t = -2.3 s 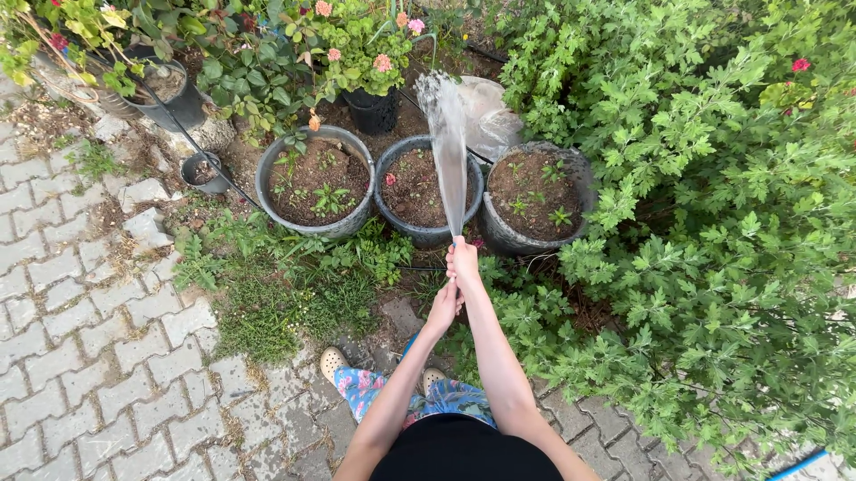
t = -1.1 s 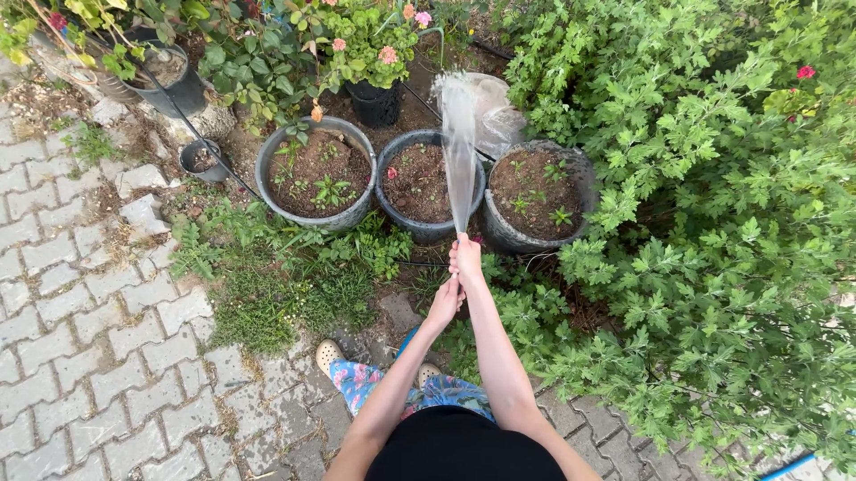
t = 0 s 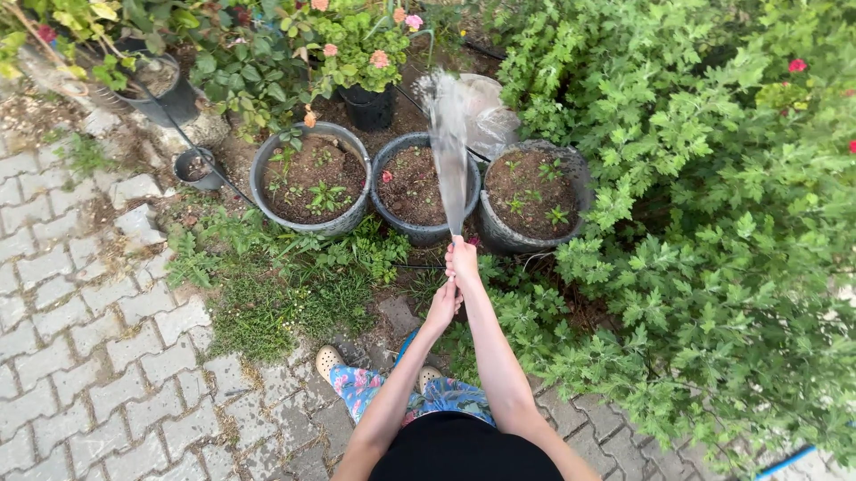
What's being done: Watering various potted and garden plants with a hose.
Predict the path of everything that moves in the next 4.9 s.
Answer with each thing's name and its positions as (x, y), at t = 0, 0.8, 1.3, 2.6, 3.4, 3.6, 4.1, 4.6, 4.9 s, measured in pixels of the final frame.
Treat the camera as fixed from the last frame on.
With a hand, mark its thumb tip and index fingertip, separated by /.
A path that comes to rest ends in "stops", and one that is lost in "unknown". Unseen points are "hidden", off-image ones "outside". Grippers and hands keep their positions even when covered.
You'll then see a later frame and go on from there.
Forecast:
blue garden hose: (456, 274) (455, 276) (451, 282) (457, 331) (461, 334) (461, 334) (463, 335) (462, 338) (477, 352)
left hand: (453, 275)/(460, 293) (453, 277)/(460, 297) (449, 282)/(457, 303) (455, 325)/(458, 349) (460, 330)/(463, 354) (460, 330)/(462, 355) (461, 331)/(463, 355) (462, 333)/(464, 358) (475, 346)/(473, 373)
right hand: (456, 235)/(452, 249) (456, 237)/(452, 252) (449, 241)/(446, 257) (467, 290)/(459, 302) (472, 293)/(464, 305) (473, 294)/(464, 306) (474, 295)/(465, 307) (474, 297)/(466, 309) (494, 315)/(481, 328)

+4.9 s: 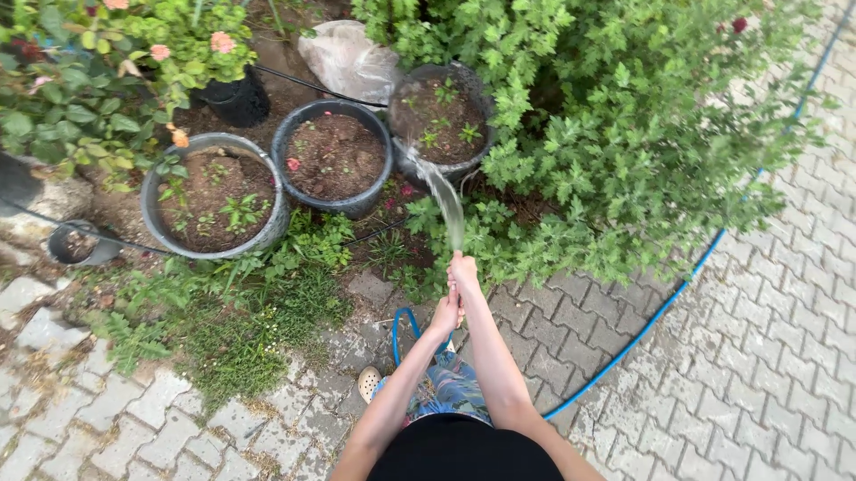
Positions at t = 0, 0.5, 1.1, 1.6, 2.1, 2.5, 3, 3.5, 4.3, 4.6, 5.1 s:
blue garden hose: (456, 287) (484, 271) (485, 267) (485, 265) (485, 265) (485, 266) (484, 266) (484, 268) (472, 280) (466, 281) (459, 281)
left hand: (452, 283)/(461, 306) (482, 269)/(487, 293) (482, 266)/(486, 289) (482, 265)/(487, 287) (483, 264)/(488, 288) (482, 265)/(487, 288) (482, 265)/(487, 287) (481, 268)/(487, 289) (471, 276)/(476, 300) (465, 276)/(470, 300) (457, 278)/(464, 301)
right hand: (456, 249)/(450, 265) (495, 230)/(486, 244) (493, 226)/(486, 240) (493, 225)/(486, 238) (493, 225)/(485, 238) (493, 225)/(485, 239) (491, 226)/(484, 240) (492, 228)/(485, 242) (476, 243)/(470, 255) (470, 245)/(464, 256) (461, 245)/(456, 257)

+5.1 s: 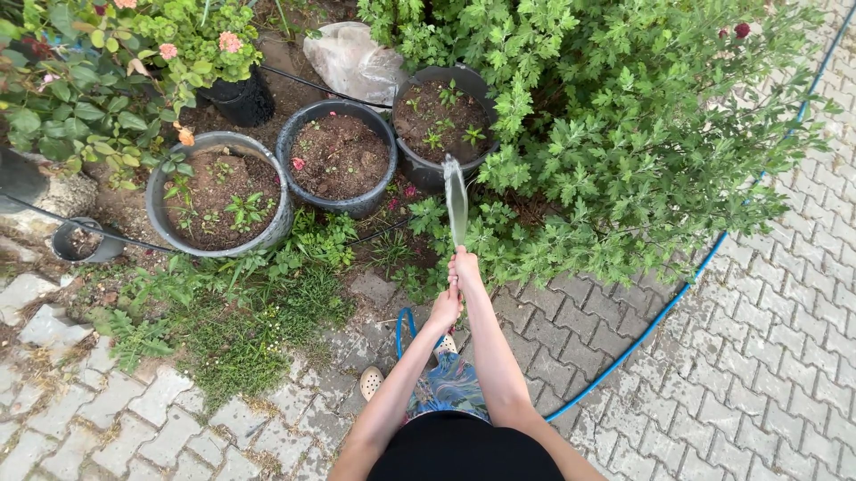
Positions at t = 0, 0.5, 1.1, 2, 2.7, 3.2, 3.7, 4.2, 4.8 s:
blue garden hose: (456, 282) (456, 283) (438, 281) (414, 292) (396, 304) (328, 340) (319, 340) (342, 323) (343, 320)
left hand: (455, 279)/(462, 302) (454, 279)/(462, 303) (439, 277)/(449, 301) (411, 288)/(429, 307) (392, 301)/(416, 318) (328, 341)/(357, 345) (317, 342)/(343, 351) (340, 323)/(364, 338) (340, 320)/(366, 332)
right hand: (459, 246)/(454, 257) (459, 246)/(453, 258) (432, 243)/(432, 257) (401, 252)/(402, 269) (372, 271)/(379, 286) (286, 315)/(299, 331) (288, 304)/(296, 323) (319, 285)/(324, 301) (319, 285)/(324, 301)

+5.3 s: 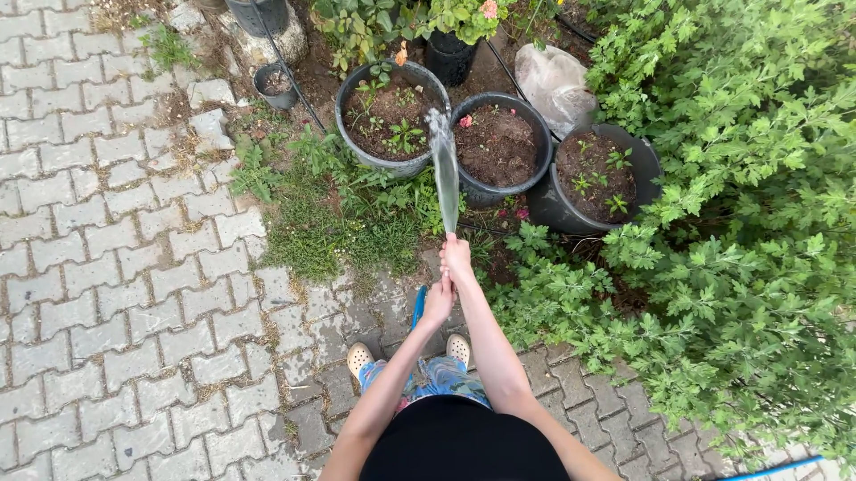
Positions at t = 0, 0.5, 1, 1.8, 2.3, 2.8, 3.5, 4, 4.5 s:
blue garden hose: (447, 273) (433, 280) (422, 282) (415, 284) (423, 283) (431, 275) stops
left hand: (447, 270)/(454, 293) (433, 274)/(442, 301) (421, 277)/(429, 299) (413, 280)/(421, 304) (421, 279)/(426, 302) (430, 273)/(438, 291) (428, 271)/(435, 286) stops
right hand: (451, 233)/(444, 247) (432, 239)/(429, 254) (417, 243)/(418, 257) (410, 246)/(411, 259) (426, 242)/(421, 257) (433, 231)/(430, 245) stops

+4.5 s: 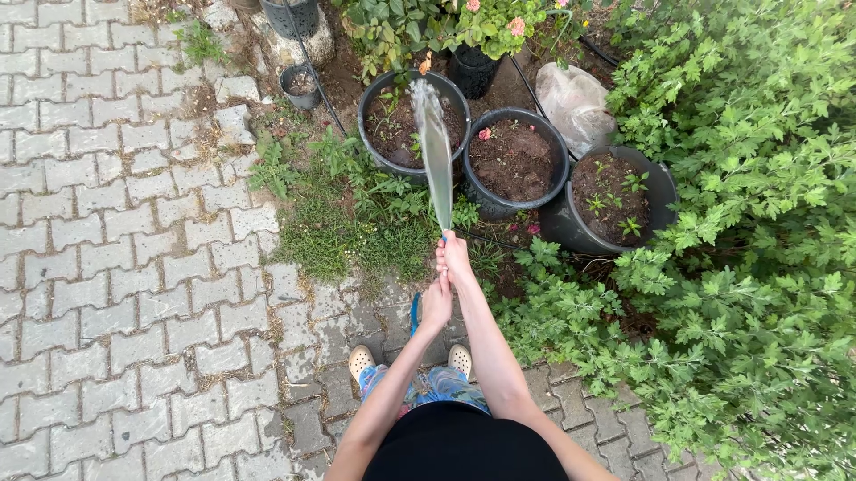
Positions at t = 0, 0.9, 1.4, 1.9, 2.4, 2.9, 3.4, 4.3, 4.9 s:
blue garden hose: (444, 271) (442, 268) (474, 251) (499, 214) (484, 196) (485, 196) (489, 199) stops
left hand: (443, 271)/(449, 284) (439, 268)/(442, 284) (472, 255)/(476, 270) (498, 209)/(501, 231) (483, 197)/(484, 217) (484, 195)/(486, 216) (488, 202)/(492, 220) stops
right hand: (446, 229)/(443, 245) (452, 227)/(446, 242) (484, 212)/(477, 228) (507, 170)/(499, 187) (499, 157)/(490, 171) (499, 157)/(490, 171) stops

